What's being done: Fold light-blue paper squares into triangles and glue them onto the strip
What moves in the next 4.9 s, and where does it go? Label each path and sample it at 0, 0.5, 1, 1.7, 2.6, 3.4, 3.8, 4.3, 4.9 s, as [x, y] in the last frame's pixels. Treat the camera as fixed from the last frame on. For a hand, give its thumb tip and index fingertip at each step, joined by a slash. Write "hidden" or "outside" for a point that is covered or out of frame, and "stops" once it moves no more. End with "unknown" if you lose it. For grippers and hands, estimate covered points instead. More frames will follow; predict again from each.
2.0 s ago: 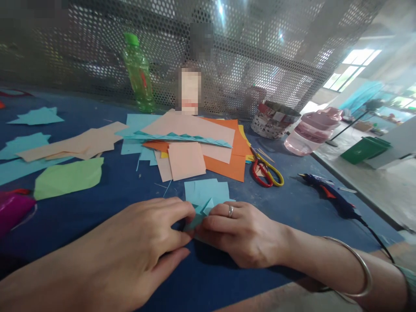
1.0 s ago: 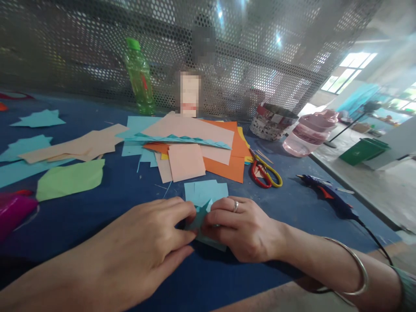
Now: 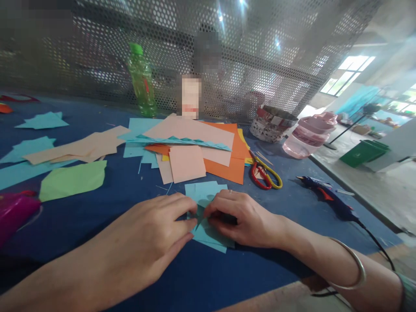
light-blue folded paper square: [201, 218] [201, 219] [202, 216] [203, 214] [204, 213] stops
right hand: [215, 221]/[208, 222] [216, 218]/[210, 224] [217, 216]/[212, 225] [217, 218]/[211, 219] [218, 218]/[210, 224] [217, 219]/[211, 227] [217, 220]/[212, 226] [224, 220]/[217, 231] [223, 228]/[216, 235]

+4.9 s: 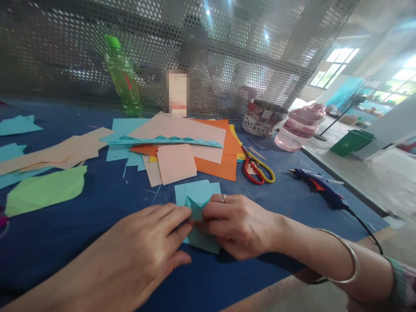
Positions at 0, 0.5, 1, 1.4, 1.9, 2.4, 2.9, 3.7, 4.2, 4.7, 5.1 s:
left hand: [191, 244]/[191, 232] [190, 242]/[194, 232] [193, 243]/[198, 231] [193, 246]/[200, 227] [192, 247]/[199, 240] [189, 239]/[197, 235] [192, 245]/[199, 239] [192, 251]/[202, 236] [192, 245]/[202, 236] [190, 247]/[207, 239] [195, 249]/[200, 242]
right hand: [215, 230]/[208, 237] [217, 228]/[211, 237] [222, 204]/[202, 209] [214, 214]/[206, 220] [216, 214]/[207, 224] [210, 215]/[194, 218] [210, 218]/[200, 225] [215, 222]/[208, 231] [216, 221]/[209, 231] [217, 220]/[209, 231] [222, 222]/[213, 234]

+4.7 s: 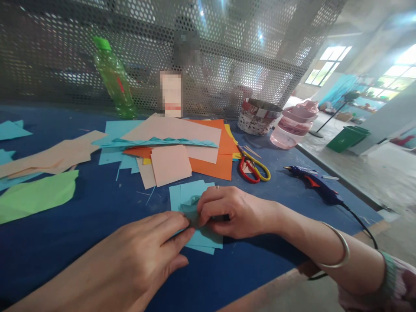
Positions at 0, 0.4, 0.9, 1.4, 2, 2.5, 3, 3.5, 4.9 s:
left hand: [184, 249]/[202, 240] [188, 250]/[195, 243] [188, 249]/[189, 248] [190, 252]/[193, 245] [189, 252]/[195, 246] [183, 243]/[198, 224] [184, 244]/[196, 226] [182, 242]/[188, 239] [180, 240]/[185, 242]
right hand: [212, 220]/[204, 232] [217, 222]/[208, 234] [211, 228]/[218, 235] [211, 231]/[217, 236] [214, 207]/[196, 210] [206, 210]/[199, 214] [205, 212]/[195, 215] [206, 210]/[198, 217] [204, 220]/[194, 229]

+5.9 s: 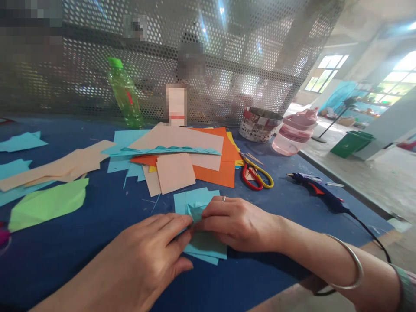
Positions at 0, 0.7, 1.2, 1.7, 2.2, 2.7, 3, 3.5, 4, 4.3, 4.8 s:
light-blue folded paper square: [196, 218] [197, 220] [197, 221] [199, 220] [199, 222] [197, 223] [201, 224] [193, 225] [192, 228] [190, 226] [193, 224]
left hand: [185, 253]/[194, 238] [186, 248]/[191, 238] [186, 250]/[191, 237] [188, 249]/[198, 235] [190, 252]/[200, 244] [190, 255]/[198, 251] [191, 253]/[199, 249] [181, 222]/[185, 206] [189, 229]/[186, 222] [183, 224]/[185, 233] [180, 233]/[189, 238]
right hand: [211, 226]/[199, 233] [210, 233]/[217, 241] [217, 223]/[208, 232] [216, 216]/[208, 221] [213, 224]/[203, 227] [222, 223]/[210, 240] [212, 200]/[211, 207] [207, 219]/[210, 215] [203, 224]/[208, 222] [202, 226]/[196, 212] [208, 225]/[202, 234]

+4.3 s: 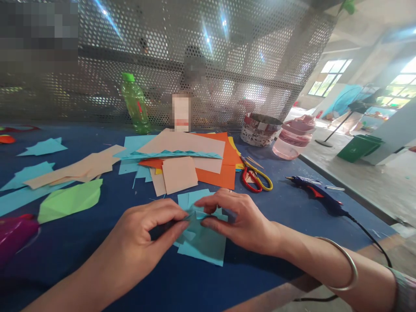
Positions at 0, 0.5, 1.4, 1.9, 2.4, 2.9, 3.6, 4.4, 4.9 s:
left hand: [187, 220]/[188, 228] [184, 228]/[192, 234] [190, 217]/[188, 215] [193, 218]/[189, 216] [187, 217]/[188, 226] [189, 217]/[189, 228] [192, 219]/[190, 233] [192, 221]/[186, 237] [191, 222]/[180, 241]
right hand: [204, 222]/[198, 209] [209, 222]/[204, 230] [201, 221]/[200, 211] [203, 223]/[205, 215] [200, 223]/[206, 219] [198, 223]/[195, 211] [201, 219]/[203, 223] stops

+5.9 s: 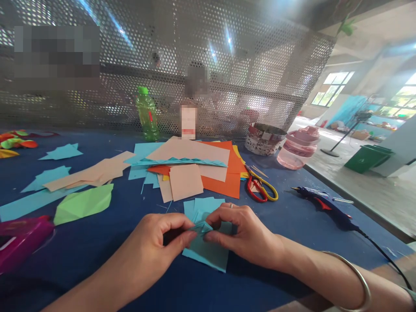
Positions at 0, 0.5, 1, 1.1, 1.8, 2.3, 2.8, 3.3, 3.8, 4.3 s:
light-blue folded paper square: [202, 227] [202, 228] [202, 227] [202, 225] [201, 223] [200, 236] [200, 237] [200, 238] [200, 229] [201, 221]
left hand: [198, 230]/[191, 246] [195, 232]/[190, 248] [193, 230]/[176, 248] [193, 229]/[175, 247] [193, 232]/[190, 234] [197, 237]/[196, 253] [197, 238]/[196, 256] [199, 239]/[195, 259] [193, 231]/[183, 256] [194, 222]/[191, 228]
right hand: [207, 237]/[208, 234] [207, 239]/[214, 239] [209, 236]/[215, 238] [209, 234]/[214, 237] [210, 230]/[214, 233] [205, 245]/[212, 247] [205, 244]/[215, 253] [208, 247]/[219, 255] [212, 231]/[207, 245] [212, 229]/[208, 241]

